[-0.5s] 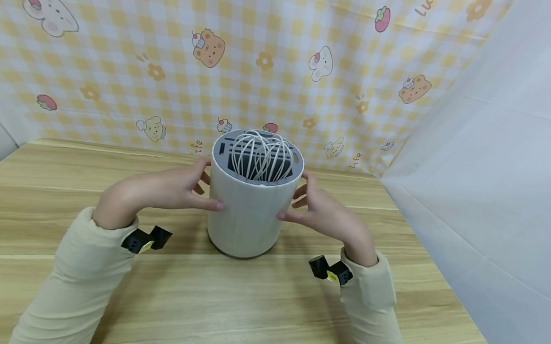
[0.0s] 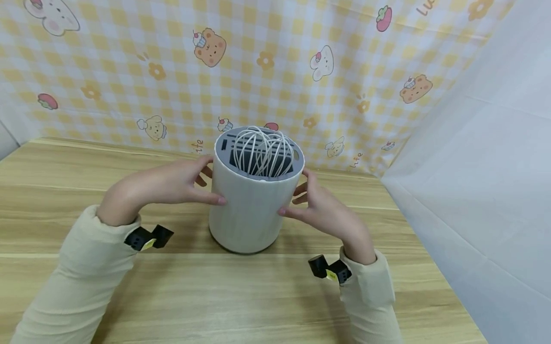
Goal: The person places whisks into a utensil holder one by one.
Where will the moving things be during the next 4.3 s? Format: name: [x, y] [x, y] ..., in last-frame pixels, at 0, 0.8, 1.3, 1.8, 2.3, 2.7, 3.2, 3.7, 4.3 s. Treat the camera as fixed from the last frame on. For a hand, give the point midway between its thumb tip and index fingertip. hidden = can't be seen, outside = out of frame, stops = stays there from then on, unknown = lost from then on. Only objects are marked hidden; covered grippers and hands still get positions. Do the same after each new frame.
white cylindrical utensil holder with whisks: [253, 193] [255, 183] [254, 176] [254, 171] [254, 168] [255, 164] [255, 159] [255, 155] hidden
left hand: [223, 179] [224, 168] [225, 163] [223, 158] [222, 154] [222, 152] [223, 149] [222, 146] unknown
right hand: [285, 188] [285, 178] [284, 175] [283, 171] [281, 168] [280, 168] stops

